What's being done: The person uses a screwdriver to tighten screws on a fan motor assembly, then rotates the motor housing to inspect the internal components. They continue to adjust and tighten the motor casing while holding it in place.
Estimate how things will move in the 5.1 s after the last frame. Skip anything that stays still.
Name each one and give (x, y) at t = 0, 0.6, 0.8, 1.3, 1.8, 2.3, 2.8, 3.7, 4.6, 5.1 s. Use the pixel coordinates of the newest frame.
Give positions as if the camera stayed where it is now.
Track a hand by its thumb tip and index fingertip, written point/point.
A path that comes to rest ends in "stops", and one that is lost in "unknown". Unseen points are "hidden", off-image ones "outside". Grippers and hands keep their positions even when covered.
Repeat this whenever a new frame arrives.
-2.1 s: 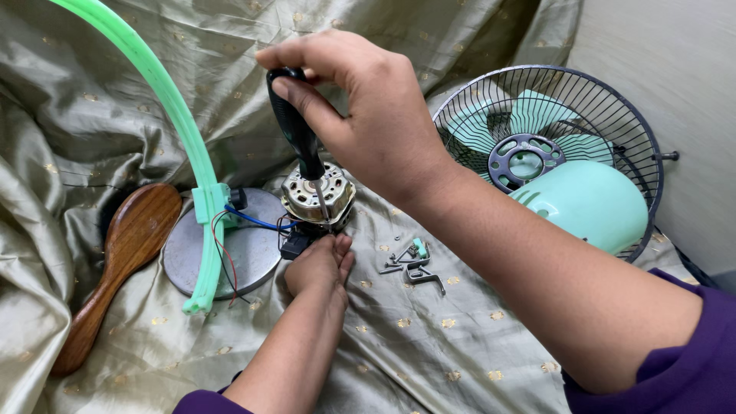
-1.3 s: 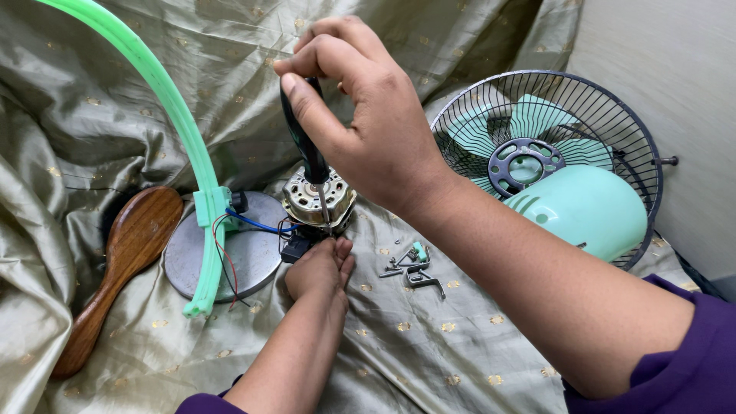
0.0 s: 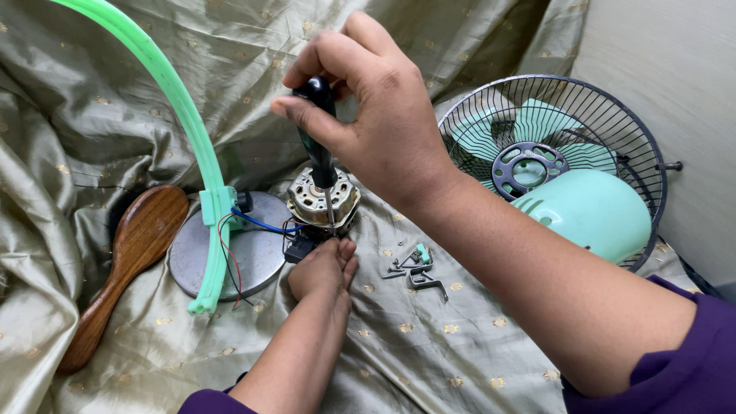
black-handled screwdriver: (320, 153) (309, 157) (304, 156) (313, 155) (318, 154) (321, 152) (317, 154) (321, 152) (320, 150) (317, 148)
right hand: (288, 110)/(309, 90) (289, 102)/(275, 80) (307, 106)/(255, 74) (284, 97)/(282, 65) (297, 97)/(287, 70) (292, 90)/(286, 69) (288, 105)/(277, 68) (295, 111)/(291, 84) (308, 87)/(289, 58) (307, 89)/(282, 63)

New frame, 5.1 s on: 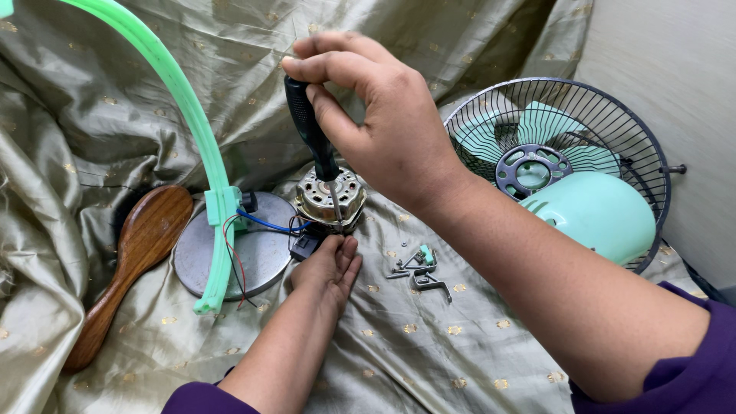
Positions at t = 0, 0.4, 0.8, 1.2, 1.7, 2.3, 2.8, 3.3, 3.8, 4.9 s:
black-handled screwdriver: (321, 149) (325, 150) (319, 150) (326, 152) (323, 150) (318, 156) (302, 160) (317, 156) (328, 151) (325, 147)
right hand: (312, 91)/(287, 65) (290, 95)/(308, 78) (297, 97)/(288, 70) (286, 118)/(322, 82) (292, 88)/(297, 57) (290, 104)/(290, 74) (277, 113)/(283, 93) (297, 102)/(286, 72) (308, 87)/(302, 74) (286, 96)/(295, 69)

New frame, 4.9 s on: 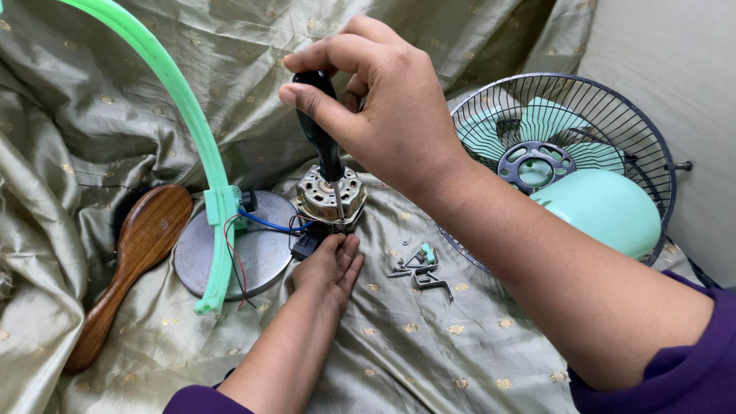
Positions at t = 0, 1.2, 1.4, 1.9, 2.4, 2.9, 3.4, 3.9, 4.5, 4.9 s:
black-handled screwdriver: (325, 147) (322, 148) (322, 147) (320, 149) (322, 144) (315, 147) (314, 151) (351, 134) (435, 104) (434, 133)
left hand: (338, 237)/(344, 238) (341, 233)/(345, 235) (340, 233)/(346, 235) (342, 233)/(346, 236) (340, 234)/(345, 235) (336, 236)/(348, 231) (338, 234)/(339, 238) (362, 233)/(358, 232) (362, 258)/(349, 172) (338, 235)/(341, 164)
right hand: (286, 96)/(295, 68) (288, 105)/(297, 64) (287, 105)/(301, 63) (285, 91)/(285, 61) (297, 92)/(300, 54) (300, 99)/(295, 65) (295, 107)/(298, 75) (338, 84)/(354, 48) (501, 36)/(505, 44) (471, 116)/(457, 112)

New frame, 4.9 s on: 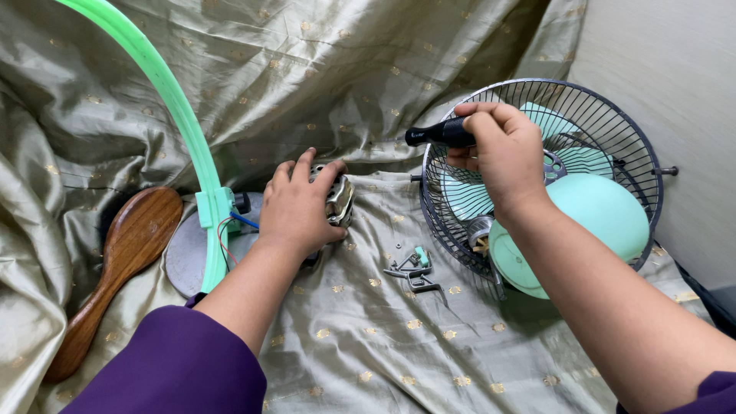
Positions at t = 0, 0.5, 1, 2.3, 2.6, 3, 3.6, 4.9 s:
black-handled screwdriver: (435, 135) (415, 178) (415, 180) (412, 161) stops
metal fan motor with wires: (325, 198) (327, 197) (334, 196) (354, 213) stops
left hand: (337, 236)/(340, 164) (337, 242)/(340, 167) (349, 225)/(325, 156) (361, 209)/(337, 190) (379, 237)/(344, 181) (379, 218)/(335, 194) (381, 232)/(339, 197) (380, 230)/(334, 195)
right hand: (471, 118)/(457, 114) (403, 205)/(409, 181) (396, 203)/(397, 166) (366, 210)/(365, 181) (363, 211)/(372, 182) (371, 207)/(372, 193) (367, 201)/(375, 199) (368, 219)/(373, 202)

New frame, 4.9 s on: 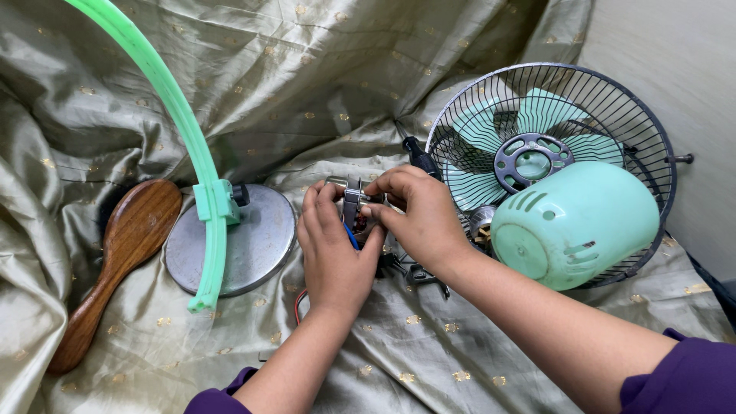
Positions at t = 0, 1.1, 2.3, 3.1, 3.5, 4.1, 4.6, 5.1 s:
right hand: (366, 211)/(371, 193) (368, 213)/(374, 170) (372, 216)/(375, 173) (369, 215)/(369, 189) (371, 215)/(370, 186) (371, 213)/(374, 196) (369, 213)/(373, 192) (370, 213)/(380, 192)

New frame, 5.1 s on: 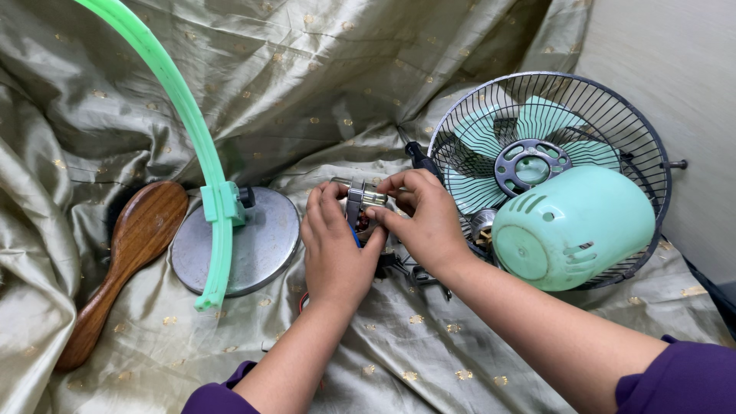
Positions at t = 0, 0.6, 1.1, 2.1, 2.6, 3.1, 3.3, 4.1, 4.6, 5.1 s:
left hand: (380, 227)/(335, 186) (381, 228)/(335, 186) (372, 212)/(324, 188) (382, 225)/(336, 183) (388, 236)/(342, 192) (389, 239)/(344, 191) stops
right hand: (373, 213)/(383, 193) (370, 210)/(383, 194) (388, 207)/(394, 183) (428, 258)/(416, 241) (431, 256)/(424, 244) (385, 210)/(389, 197) (384, 210)/(386, 196) (382, 210)/(381, 203) (383, 214)/(381, 197) (382, 213)/(381, 205)

